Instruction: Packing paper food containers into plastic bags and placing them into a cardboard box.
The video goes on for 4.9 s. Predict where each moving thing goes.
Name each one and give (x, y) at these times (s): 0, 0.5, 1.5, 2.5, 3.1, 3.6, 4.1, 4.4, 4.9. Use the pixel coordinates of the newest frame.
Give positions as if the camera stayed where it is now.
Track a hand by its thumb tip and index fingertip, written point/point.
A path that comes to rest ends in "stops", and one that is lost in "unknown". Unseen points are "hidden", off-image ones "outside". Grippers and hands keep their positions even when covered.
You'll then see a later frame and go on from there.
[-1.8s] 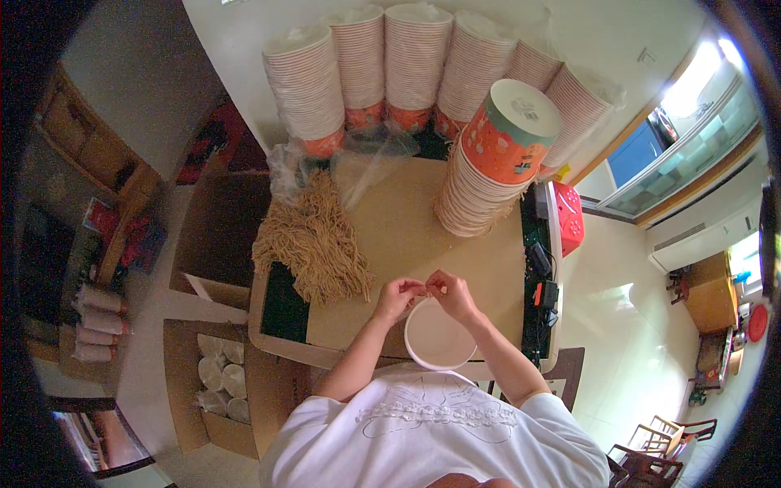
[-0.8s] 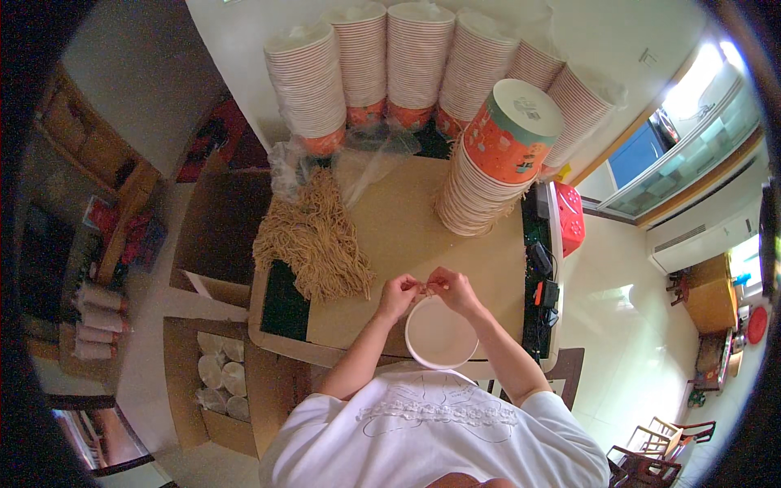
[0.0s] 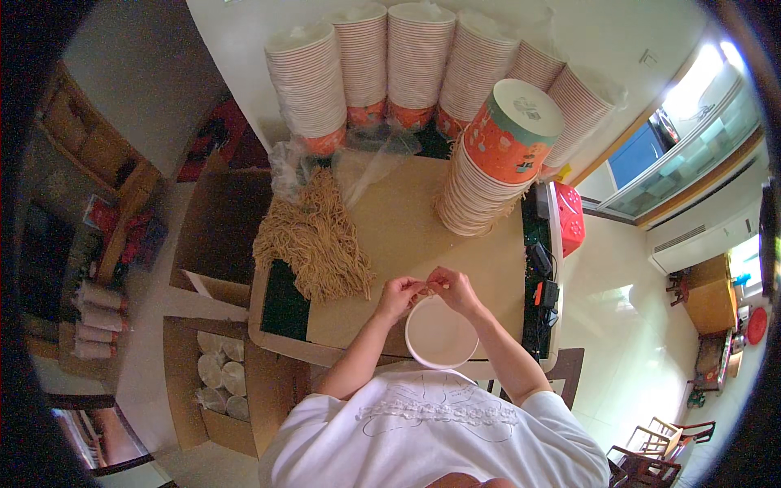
left hand: (422, 283)/(424, 284) (421, 286)/(422, 286) (426, 290)/(426, 288) (424, 292)/(423, 281) (427, 292)/(426, 291) (429, 283)/(426, 283) (435, 295)/(433, 295) stops
right hand: (434, 284)/(433, 283) (431, 286)/(432, 285) (438, 276)/(437, 278) (431, 295)/(431, 294) (434, 290)/(431, 288) (432, 292)/(432, 294) (458, 261)/(456, 258) (440, 289)/(432, 274) (448, 284)/(452, 289)

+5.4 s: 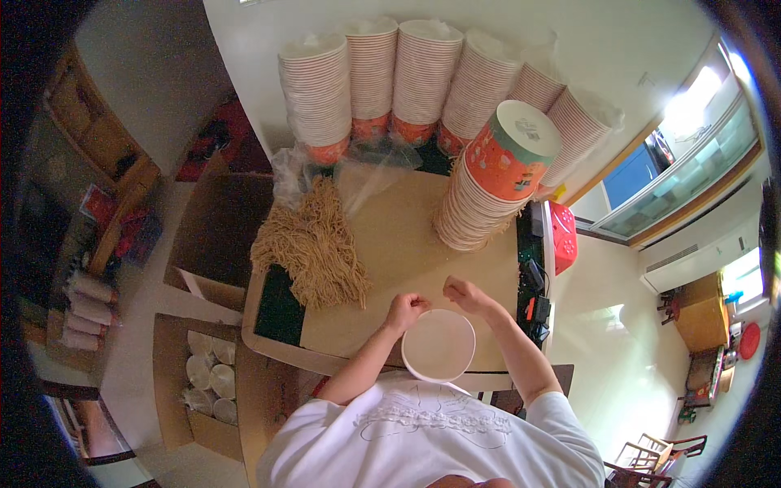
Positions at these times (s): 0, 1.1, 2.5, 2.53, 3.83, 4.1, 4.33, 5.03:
right hand: (446, 290)/(447, 295) (435, 301)/(435, 301) (438, 289)/(438, 291) (438, 289)/(439, 291) (431, 302)/(430, 299) (435, 299)/(434, 296) (433, 298)/(433, 295) (425, 304)/(432, 302)

